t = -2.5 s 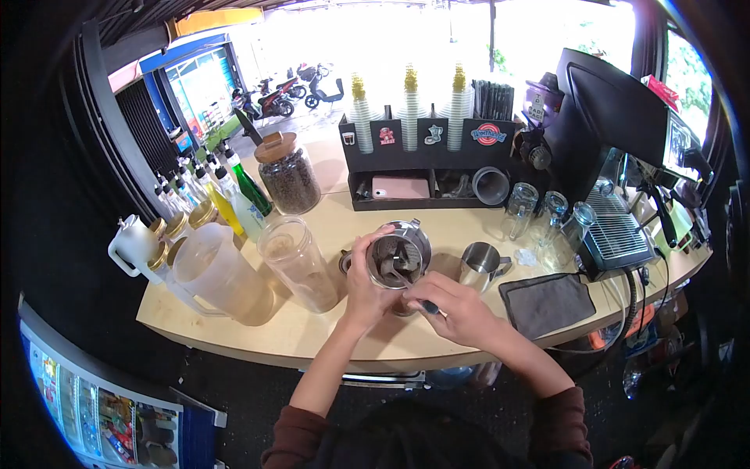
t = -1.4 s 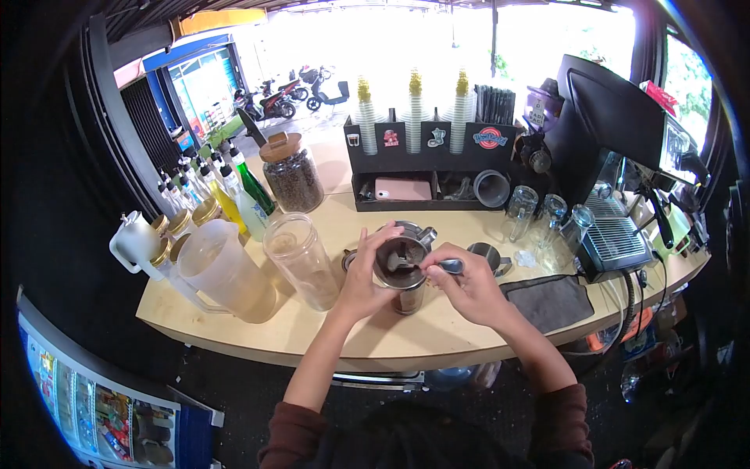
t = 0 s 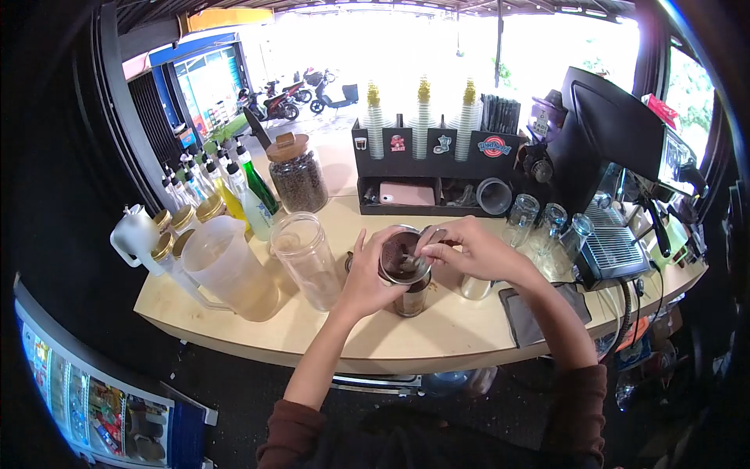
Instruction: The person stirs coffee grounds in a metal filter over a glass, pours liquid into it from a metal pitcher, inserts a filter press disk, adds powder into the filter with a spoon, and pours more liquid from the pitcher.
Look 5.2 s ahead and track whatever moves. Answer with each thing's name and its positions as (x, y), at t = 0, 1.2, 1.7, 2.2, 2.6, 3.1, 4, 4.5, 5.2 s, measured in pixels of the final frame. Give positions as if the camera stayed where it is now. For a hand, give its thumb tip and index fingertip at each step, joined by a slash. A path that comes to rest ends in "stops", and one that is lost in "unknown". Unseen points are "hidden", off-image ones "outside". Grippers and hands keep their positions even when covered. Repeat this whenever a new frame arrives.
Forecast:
metal coffee filter cup: (403, 254) (398, 237) (403, 251) (409, 255) stops
metal spoon: (420, 250) (451, 298) (450, 309) stops
small metal pitcher: (476, 285) (476, 285) (476, 285) (483, 275) (482, 255) (465, 236) (452, 227) (443, 220) (443, 216)
left hand: (412, 283)/(400, 230) (417, 263)/(390, 212) (419, 277)/(396, 224) (414, 282)/(403, 227) (415, 283)/(410, 228) (417, 284)/(411, 230) (418, 286)/(408, 233) stops
right hand: (424, 256)/(423, 251) (457, 309)/(457, 302) (501, 278)/(505, 263) (506, 270)/(506, 276) (506, 244)/(515, 246) (479, 224)/(494, 221) (464, 215)/(482, 211) (455, 209)/(471, 204) (454, 206)/(470, 200)

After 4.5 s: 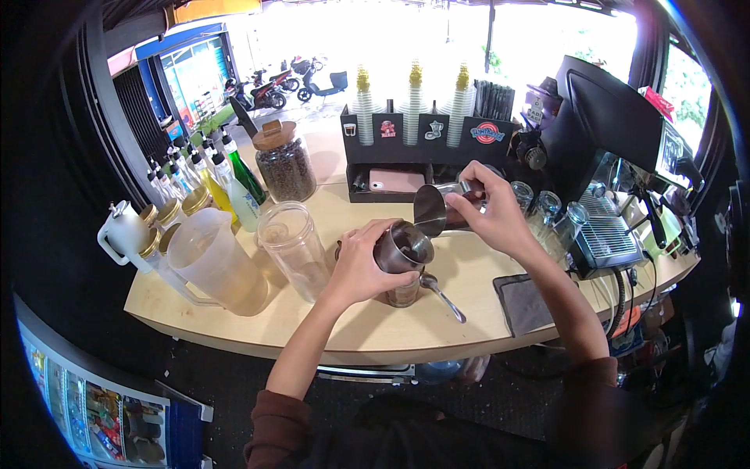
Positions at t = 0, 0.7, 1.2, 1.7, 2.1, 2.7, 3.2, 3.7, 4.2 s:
small metal pitcher: (441, 209) (439, 204) (432, 206) (441, 208) (475, 223) (477, 267) (470, 269) (467, 263) (467, 263)
clear plastic jar: (294, 250) (294, 250) (294, 250) (294, 250) (294, 250) (294, 250) (294, 250) (294, 250) (319, 257)
left hand: (412, 276)/(397, 222) (412, 273)/(396, 220) (414, 273)/(395, 222) (412, 270)/(389, 217) (411, 264)/(384, 212) (412, 265)/(384, 213) (413, 272)/(382, 223) (310, 278)/(255, 258) (319, 281)/(282, 241)
right hand: (450, 196)/(468, 191) (449, 193)/(466, 187) (440, 197)/(458, 190) (452, 196)/(470, 191) (492, 206)/(506, 208) (498, 251)/(505, 254) (493, 258)/(497, 262) (502, 242)/(513, 227) (325, 259)/(316, 243)

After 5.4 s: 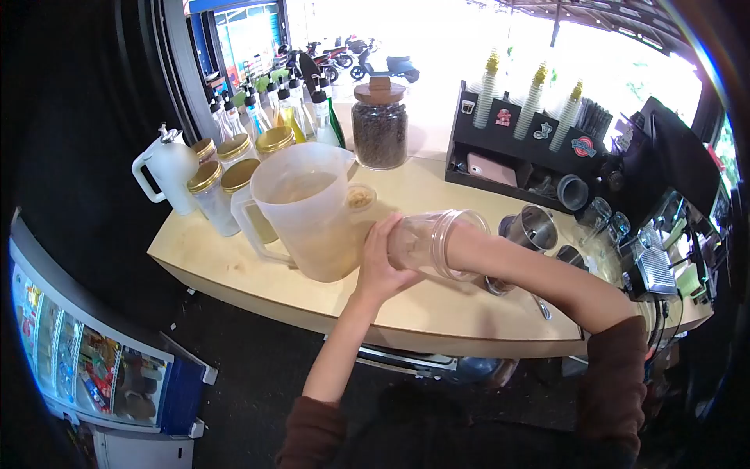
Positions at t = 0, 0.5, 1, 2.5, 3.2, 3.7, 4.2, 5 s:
clear plastic jar: (436, 244) (439, 248) (437, 245) (406, 215) stops
white plastic scoop: hidden hidden hidden (549, 221) (549, 222) (539, 215) (531, 215) (526, 225)
right hand: (422, 262)/(407, 251) (421, 262)/(405, 253) (437, 255)/(425, 242) (591, 228)/(578, 220) (587, 231)/(578, 219) (580, 224)/(571, 213) (573, 227)/(564, 213) (571, 236)/(562, 221)

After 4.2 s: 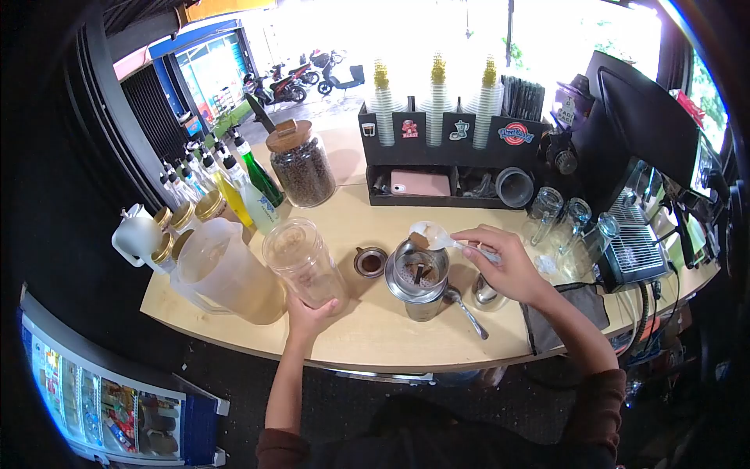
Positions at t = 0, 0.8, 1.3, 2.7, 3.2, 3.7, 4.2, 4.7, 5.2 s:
small metal pitcher: (487, 292) (487, 292) (487, 292) (487, 292) (495, 283) (502, 285) (494, 251) (471, 236) (456, 237)
white plastic scoop: (436, 238) (430, 250) (434, 247) (320, 279) hidden hidden hidden hidden hidden
left hand: (337, 300)/(306, 268) (336, 299)/(303, 266) (337, 299)/(304, 267) (316, 299)/(280, 285) (435, 295)/(408, 240) (440, 298)/(417, 251) stops
right hand: (467, 253)/(455, 238) (464, 264)/(451, 248) (467, 268)/(455, 251) (435, 235)/(426, 218) (523, 271)/(519, 276) (526, 275)/(527, 283) (519, 231)/(532, 234) (485, 212)/(506, 211) (465, 213)/(491, 210)

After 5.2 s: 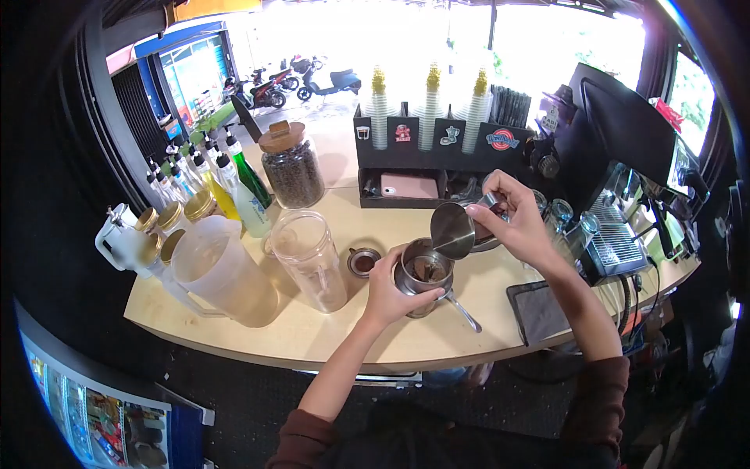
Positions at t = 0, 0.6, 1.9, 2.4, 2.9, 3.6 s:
small metal pitcher: (462, 230) (460, 231) (466, 227) (457, 219) (490, 233) (487, 259)
right hand: (468, 208)/(491, 206) (465, 211)/(485, 207) (470, 209)/(490, 205) (461, 200)/(483, 196) (502, 208)/(516, 213) (509, 254)/(511, 261)

